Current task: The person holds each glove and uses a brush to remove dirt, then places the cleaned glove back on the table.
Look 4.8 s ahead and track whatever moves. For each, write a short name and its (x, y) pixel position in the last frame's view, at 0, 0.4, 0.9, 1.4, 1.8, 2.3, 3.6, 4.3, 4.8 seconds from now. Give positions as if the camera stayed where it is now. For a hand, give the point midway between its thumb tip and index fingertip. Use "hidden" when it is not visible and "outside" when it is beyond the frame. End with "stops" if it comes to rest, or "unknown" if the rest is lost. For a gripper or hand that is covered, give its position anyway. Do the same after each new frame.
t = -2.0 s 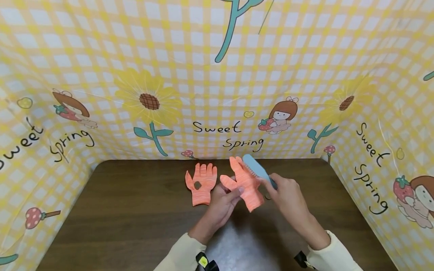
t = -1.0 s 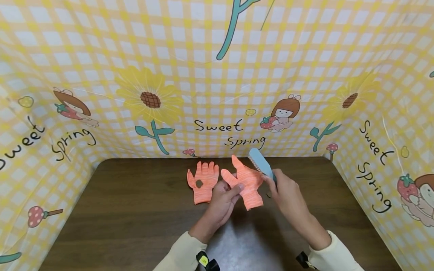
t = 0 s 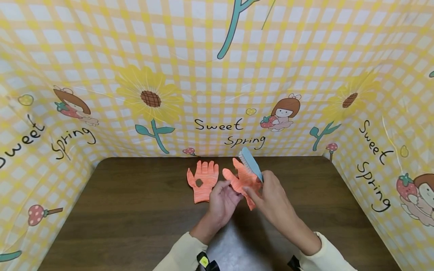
light blue cleaning brush: (252, 165) (250, 166) (242, 171) (238, 173) (238, 173) (238, 170) (263, 162) (266, 163) (271, 162)
left hand: (228, 173) (228, 178) (228, 176) (229, 178) (228, 177) (229, 177) (234, 175) (235, 181) (233, 180)

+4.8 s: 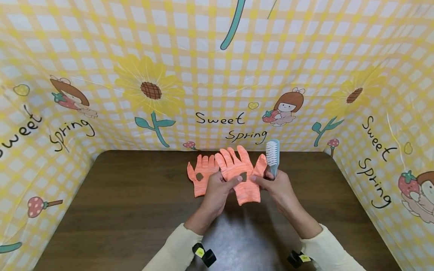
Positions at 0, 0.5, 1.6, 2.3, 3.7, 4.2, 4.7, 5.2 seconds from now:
orange knit glove: (243, 174) (243, 176) (247, 178) (245, 181) (249, 179) (254, 179) (249, 179) (250, 178)
light blue cleaning brush: (273, 158) (277, 158) (264, 166) (255, 180) (262, 175) (277, 172) (259, 179) (265, 174)
left hand: (234, 175) (234, 174) (237, 176) (236, 173) (239, 173) (244, 175) stops
right hand: (252, 177) (255, 177) (261, 182) (253, 195) (260, 189) (272, 186) (258, 192) (262, 188)

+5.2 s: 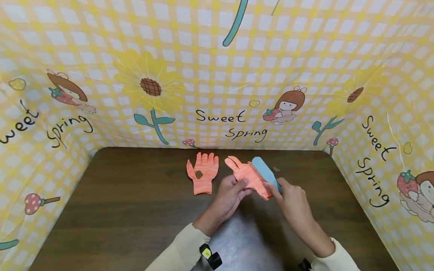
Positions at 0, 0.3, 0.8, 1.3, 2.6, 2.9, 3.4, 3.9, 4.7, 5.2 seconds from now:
light blue cleaning brush: (266, 172) (271, 171) (260, 176) (271, 171) (258, 177) (262, 173) (270, 167) (262, 171) (258, 174) (267, 169)

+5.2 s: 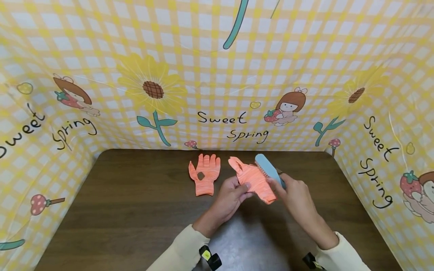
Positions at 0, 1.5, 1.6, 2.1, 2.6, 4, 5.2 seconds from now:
light blue cleaning brush: (269, 169) (261, 173) (257, 178) (265, 172) (276, 167) (275, 172) (280, 177)
left hand: (244, 179) (243, 178) (243, 178) (243, 178) (237, 175) (235, 169) (190, 173)
right hand: (264, 181) (259, 187) (256, 191) (262, 183) (270, 180) (271, 184) (276, 189)

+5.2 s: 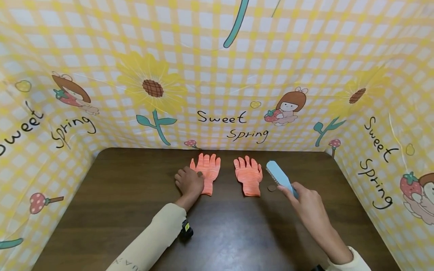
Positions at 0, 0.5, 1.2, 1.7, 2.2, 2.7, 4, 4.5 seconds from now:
orange knit glove: (207, 173) (207, 174) (208, 169) (237, 167) (255, 170) (255, 172) (257, 172) (258, 175)
light blue cleaning brush: (280, 177) (280, 177) (293, 169) (275, 167) (262, 169) (266, 169) (270, 169) (276, 170)
left hand: (190, 172) (193, 175) (200, 164) (225, 159) (245, 161) (242, 162) (248, 165) (247, 167)
right hand: (275, 189) (275, 189) (287, 183) (269, 180) (259, 185) (264, 184) (266, 183) (272, 183)

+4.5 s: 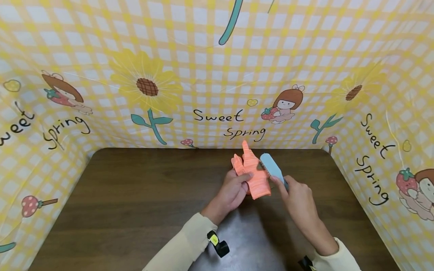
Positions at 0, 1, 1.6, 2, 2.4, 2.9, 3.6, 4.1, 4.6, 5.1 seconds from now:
orange knit glove: (255, 174) (260, 178) (262, 177) (265, 178) (270, 180) (263, 180) (252, 179) stops
light blue cleaning brush: (273, 169) (276, 171) (284, 168) (278, 171) (287, 173) (295, 170) (261, 173) (269, 170) (258, 173) (266, 168)
left hand: (244, 166) (251, 170) (252, 169) (255, 170) (259, 173) (252, 174) (242, 173) (241, 174) (242, 168) (241, 169)
right hand: (270, 182) (274, 186) (279, 182) (276, 186) (282, 186) (288, 182) (260, 188) (266, 184) (259, 186) (263, 182)

